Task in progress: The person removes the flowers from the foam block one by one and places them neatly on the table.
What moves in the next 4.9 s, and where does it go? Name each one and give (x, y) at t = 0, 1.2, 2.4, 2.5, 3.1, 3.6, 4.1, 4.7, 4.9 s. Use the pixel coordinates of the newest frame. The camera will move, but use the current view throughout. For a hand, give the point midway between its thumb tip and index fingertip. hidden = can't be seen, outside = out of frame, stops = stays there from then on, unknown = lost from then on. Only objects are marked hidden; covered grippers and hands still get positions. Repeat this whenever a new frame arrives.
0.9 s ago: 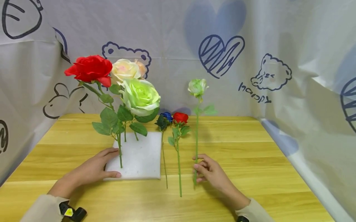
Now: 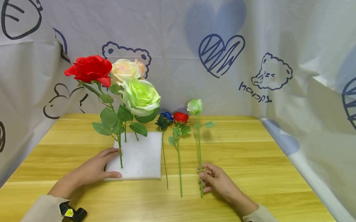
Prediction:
small pale green rose: (195, 107) (194, 119) stops
right hand: (196, 169) (198, 168) (198, 168) (198, 168) (189, 164) (172, 165) (156, 162) (140, 158) (135, 156)

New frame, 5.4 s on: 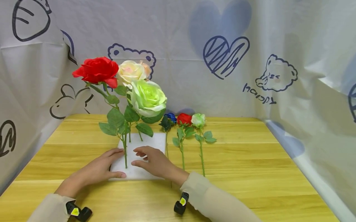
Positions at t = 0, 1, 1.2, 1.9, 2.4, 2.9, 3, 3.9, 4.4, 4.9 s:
large pale green rose: (147, 99) (146, 92) (138, 93) (137, 92) (135, 88) (146, 75) (145, 68) (152, 61) (159, 59) (158, 63)
right hand: (134, 154) (126, 159) (126, 159) (127, 159) (127, 158) (127, 154) (128, 153) (139, 149) (146, 149) (153, 154)

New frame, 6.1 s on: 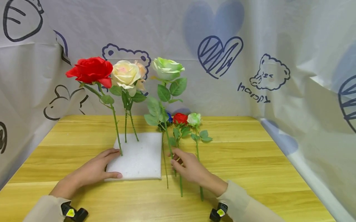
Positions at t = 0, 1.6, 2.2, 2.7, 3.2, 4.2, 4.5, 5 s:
large pale green rose: (168, 69) (204, 92) (210, 104) (212, 112) (210, 117) (208, 121) stops
right hand: (168, 156) (203, 166) (208, 169) (210, 169) (211, 171) (212, 169) stops

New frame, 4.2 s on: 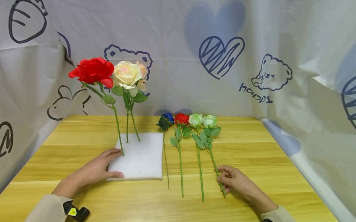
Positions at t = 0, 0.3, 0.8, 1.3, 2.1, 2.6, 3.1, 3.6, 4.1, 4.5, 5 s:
right hand: (213, 170) (214, 170) (215, 169) (212, 163) (188, 156) (171, 153) (155, 148) (142, 145) (132, 143) (127, 143) (122, 144)

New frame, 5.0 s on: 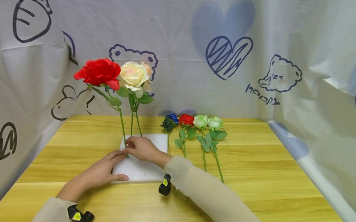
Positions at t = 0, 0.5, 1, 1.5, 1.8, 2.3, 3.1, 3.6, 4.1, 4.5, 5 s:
large red rose: (100, 73) (102, 71) (91, 74) (92, 73) (98, 71) (93, 71) (86, 74) (91, 75) (89, 61) (85, 65) (74, 67)

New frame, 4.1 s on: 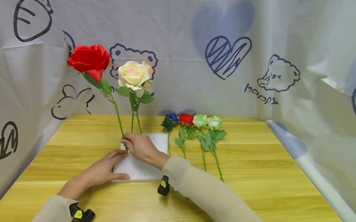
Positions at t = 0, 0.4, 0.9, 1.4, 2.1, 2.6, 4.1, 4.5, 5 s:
large red rose: (90, 60) (85, 64) (74, 66) (89, 66) (124, 60) (152, 61) (217, 78) (230, 83) (235, 93)
right hand: (125, 141) (130, 142) (133, 143) (140, 144) (155, 146) (169, 147) (209, 153) (220, 154) (228, 160)

